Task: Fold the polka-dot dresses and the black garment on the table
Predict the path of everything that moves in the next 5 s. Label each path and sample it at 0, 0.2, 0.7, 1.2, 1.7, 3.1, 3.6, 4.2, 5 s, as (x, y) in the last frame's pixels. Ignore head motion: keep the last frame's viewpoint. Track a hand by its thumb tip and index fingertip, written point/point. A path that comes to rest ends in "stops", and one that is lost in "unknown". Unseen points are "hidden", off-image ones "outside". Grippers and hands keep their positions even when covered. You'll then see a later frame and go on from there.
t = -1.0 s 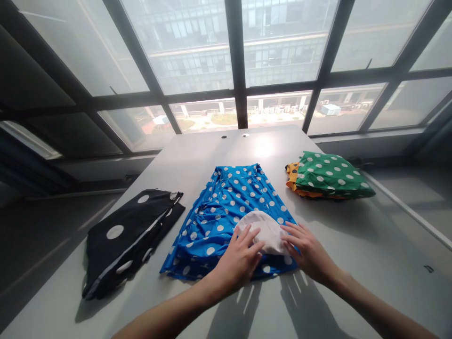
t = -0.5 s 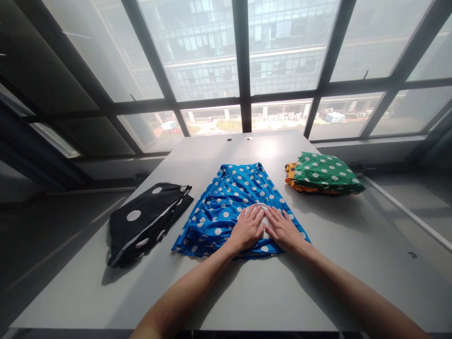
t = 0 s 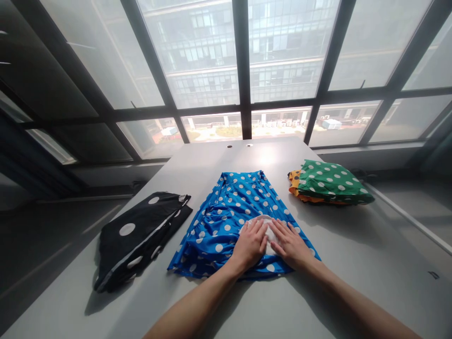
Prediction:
blue polka-dot dress: (242, 222) (242, 222) (242, 222) (242, 222) (242, 222) (246, 229) (244, 210) (246, 216) (247, 222)
left hand: (267, 237)/(271, 225) (270, 241)/(272, 227) (269, 244)/(273, 228) (269, 245)/(273, 229) (270, 245)/(273, 229) (235, 178)/(228, 176) (227, 162)/(222, 161) (220, 205)/(223, 205) (252, 208)/(253, 199)
right hand: (271, 243)/(267, 225) (275, 247)/(270, 228) (277, 251)/(271, 229) (276, 250)/(271, 230) (276, 249)/(271, 230) (254, 174)/(262, 175) (256, 158)/(258, 155) (278, 194)/(279, 193) (254, 202)/(252, 194)

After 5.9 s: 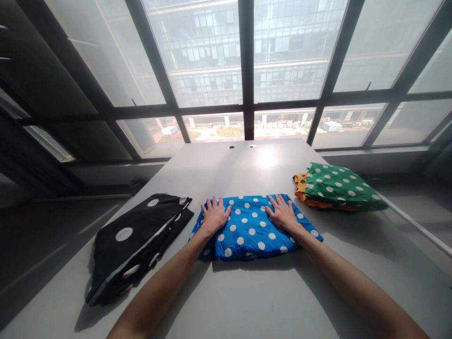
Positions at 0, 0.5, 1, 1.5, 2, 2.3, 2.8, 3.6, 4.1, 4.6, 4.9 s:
blue polka-dot dress: (253, 229) (253, 229) (253, 229) (248, 234) (252, 235) (249, 233) (227, 238) (219, 240) (225, 239) stops
left hand: (231, 206)/(223, 197) (256, 231)/(251, 212) (258, 231)/(254, 212) (249, 222)/(248, 207) (260, 222)/(256, 208) (256, 233)/(256, 211) (217, 207)/(233, 212) (213, 209)/(218, 198) (226, 220)/(228, 206) stops
right hand: (266, 207)/(269, 197) (258, 227)/(255, 215) (297, 217)/(299, 219) (279, 220)/(279, 218) (284, 209)/(282, 210) unknown

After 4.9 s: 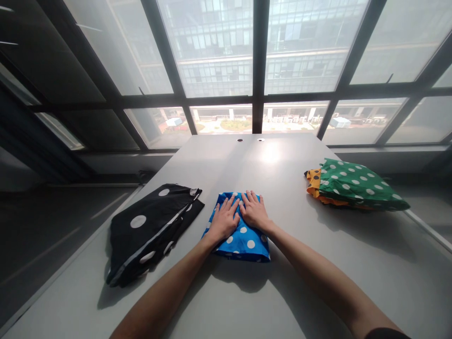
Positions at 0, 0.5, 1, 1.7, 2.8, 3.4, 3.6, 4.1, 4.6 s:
blue polka-dot dress: (240, 231) (240, 231) (245, 229) (307, 195) (354, 177) (357, 180) stops
left hand: (236, 214)/(240, 200) (243, 218)/(247, 203) (247, 219)/(251, 204) (232, 208)/(230, 200) (234, 207)/(229, 197) (235, 209)/(235, 200) (240, 213)/(243, 207) (249, 223)/(254, 218) (176, 206)/(173, 199)
right hand: (240, 204)/(241, 194) (251, 211)/(249, 200) (257, 204)/(252, 213) (314, 185)/(310, 178) (369, 170)/(372, 164) (328, 165)/(334, 158) (289, 182)/(286, 172) (252, 218)/(245, 211) (253, 218)/(247, 212)

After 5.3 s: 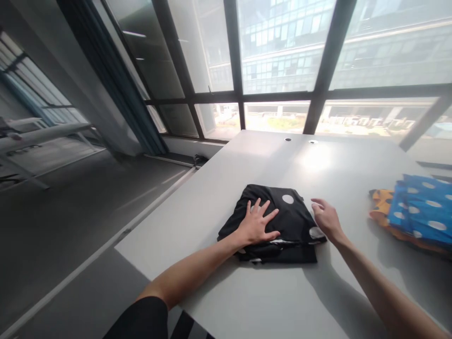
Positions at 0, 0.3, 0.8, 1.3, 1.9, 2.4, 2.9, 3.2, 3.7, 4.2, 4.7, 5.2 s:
black dress with large white dots: (272, 224) (315, 241) (318, 240) (325, 246) (319, 244) (317, 242) (315, 222) (312, 229) (299, 228) (278, 225) (271, 217) (277, 227)
left hand: (280, 237)/(278, 212) (318, 259)/(319, 228) (311, 266)/(330, 249) (304, 223)/(311, 220) (261, 255)/(285, 236) (268, 224)/(275, 227) (279, 188)/(283, 186) (283, 222)/(271, 187) (264, 190)/(260, 190) (238, 197)/(232, 184) (234, 172)/(232, 168) (251, 242)/(261, 217)
right hand: (312, 206)/(308, 202) (341, 221)/(338, 215) (370, 226)/(361, 226) (362, 235)/(352, 225) (326, 256)/(317, 229) (326, 238)/(321, 237) (328, 177)/(325, 186) (306, 195)/(309, 196) (298, 228)/(295, 211) (300, 280)/(291, 244) (311, 274)/(292, 252) (335, 277)/(313, 263)

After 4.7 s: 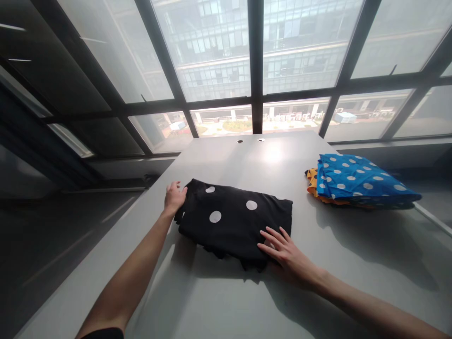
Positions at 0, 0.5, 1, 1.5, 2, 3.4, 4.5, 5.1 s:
black dress with large white dots: (235, 222) (240, 230) (243, 235) (246, 226) (246, 218) stops
left hand: (187, 188)/(184, 184) (217, 257)/(223, 226) (212, 200)/(212, 204) (225, 180)/(231, 175) (214, 215)/(219, 205) (218, 219)/(210, 202) (198, 252)/(209, 228) (205, 240)/(210, 239)
right hand: (275, 263)/(256, 250) (292, 256)/(275, 251) (288, 185)/(287, 187) (268, 166)/(265, 165) (270, 234)/(259, 221) (272, 200)/(271, 199) (254, 275)/(249, 272) (256, 265)/(255, 270)

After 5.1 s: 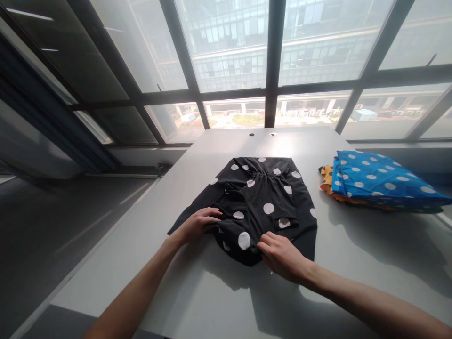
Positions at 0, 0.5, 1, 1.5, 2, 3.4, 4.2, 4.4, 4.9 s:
black dress with large white dots: (256, 208) (257, 213) (256, 211) (256, 250) (256, 218) (261, 220) (266, 233) (266, 238) (271, 242)
left hand: (217, 224)/(222, 224) (227, 210)/(230, 206) (226, 204)/(224, 208) (218, 259)/(225, 262) (232, 124)/(238, 117) (276, 217)/(281, 203) (239, 323)/(258, 277) (242, 325)/(261, 313) (255, 218)/(263, 210)
right hand: (265, 252)/(264, 257) (282, 193)/(278, 194) (276, 214)/(276, 213) (306, 290)/(288, 281) (283, 121)/(281, 119) (269, 172)/(272, 162) (297, 318)/(282, 292) unknown

